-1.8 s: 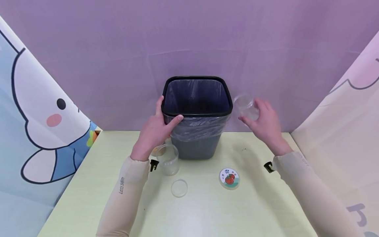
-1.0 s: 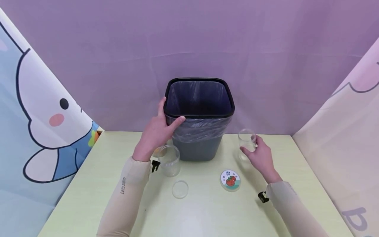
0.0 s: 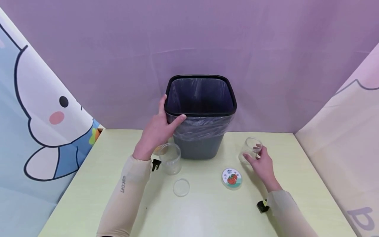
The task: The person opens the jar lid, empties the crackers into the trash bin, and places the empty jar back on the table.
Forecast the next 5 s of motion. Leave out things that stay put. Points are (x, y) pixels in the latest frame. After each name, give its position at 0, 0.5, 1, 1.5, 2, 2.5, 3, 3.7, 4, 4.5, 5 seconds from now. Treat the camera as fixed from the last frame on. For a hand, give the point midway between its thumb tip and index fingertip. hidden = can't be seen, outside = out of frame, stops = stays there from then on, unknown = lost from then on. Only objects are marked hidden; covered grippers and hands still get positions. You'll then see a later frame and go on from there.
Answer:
clear jar of crackers: (160, 149) (160, 149) (160, 149) (160, 149) (159, 143) (159, 142) (158, 144) (153, 160) (154, 168) (162, 179) (183, 185)
translucent cracker jar lid: hidden hidden (159, 138) (159, 138) (157, 138) (157, 138) (155, 141) (147, 158) (149, 165) (157, 177) (180, 182)
left hand: (173, 105) (171, 105) (163, 122) (153, 129) (155, 132) (156, 137) (154, 140) (146, 158) (148, 165) (158, 177) (181, 184)
right hand: (250, 150) (251, 149) (252, 153) (254, 155) (253, 160) (245, 166) (238, 166) (238, 167) (235, 168) (229, 169) (219, 173)

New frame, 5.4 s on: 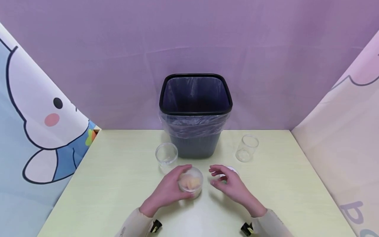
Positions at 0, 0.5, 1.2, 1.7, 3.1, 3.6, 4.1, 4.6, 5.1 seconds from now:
clear jar of crackers: (191, 182) (200, 180) (202, 180) (203, 181) (203, 184) stops
translucent cracker jar lid: (191, 179) (200, 178) (202, 177) (204, 178) (203, 181) stops
left hand: (192, 181) (200, 178) (199, 181) (203, 180) (202, 185) (202, 186) stops
right hand: (209, 175) (205, 176) (201, 178) (202, 178) (201, 183) (199, 183) (201, 183) (205, 182) (203, 186)

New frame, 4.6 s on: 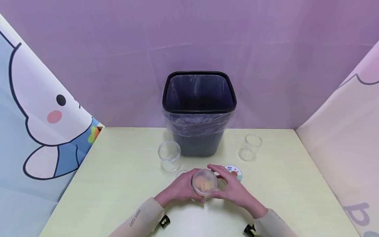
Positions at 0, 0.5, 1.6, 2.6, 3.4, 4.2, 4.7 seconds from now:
right hand: (207, 181) (206, 184) (199, 182) (204, 184) (203, 186) (205, 185) (209, 184)

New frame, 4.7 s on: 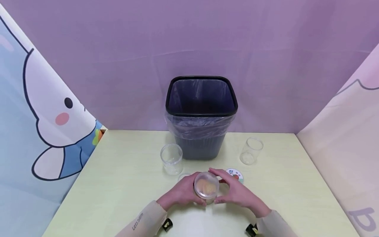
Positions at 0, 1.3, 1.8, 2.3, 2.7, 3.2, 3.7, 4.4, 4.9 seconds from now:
right hand: (210, 185) (207, 185) (211, 185) (207, 187) (204, 186) (205, 187) (209, 184) (202, 186) (203, 187)

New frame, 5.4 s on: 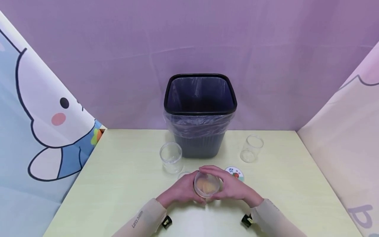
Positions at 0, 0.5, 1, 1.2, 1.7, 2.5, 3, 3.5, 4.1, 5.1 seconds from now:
translucent cracker jar lid: (207, 183) (225, 171) (254, 173) (256, 177) stops
right hand: (204, 185) (221, 173) (247, 172) (253, 176) (255, 177) (255, 177) (254, 167) (250, 145) (236, 114) (224, 97)

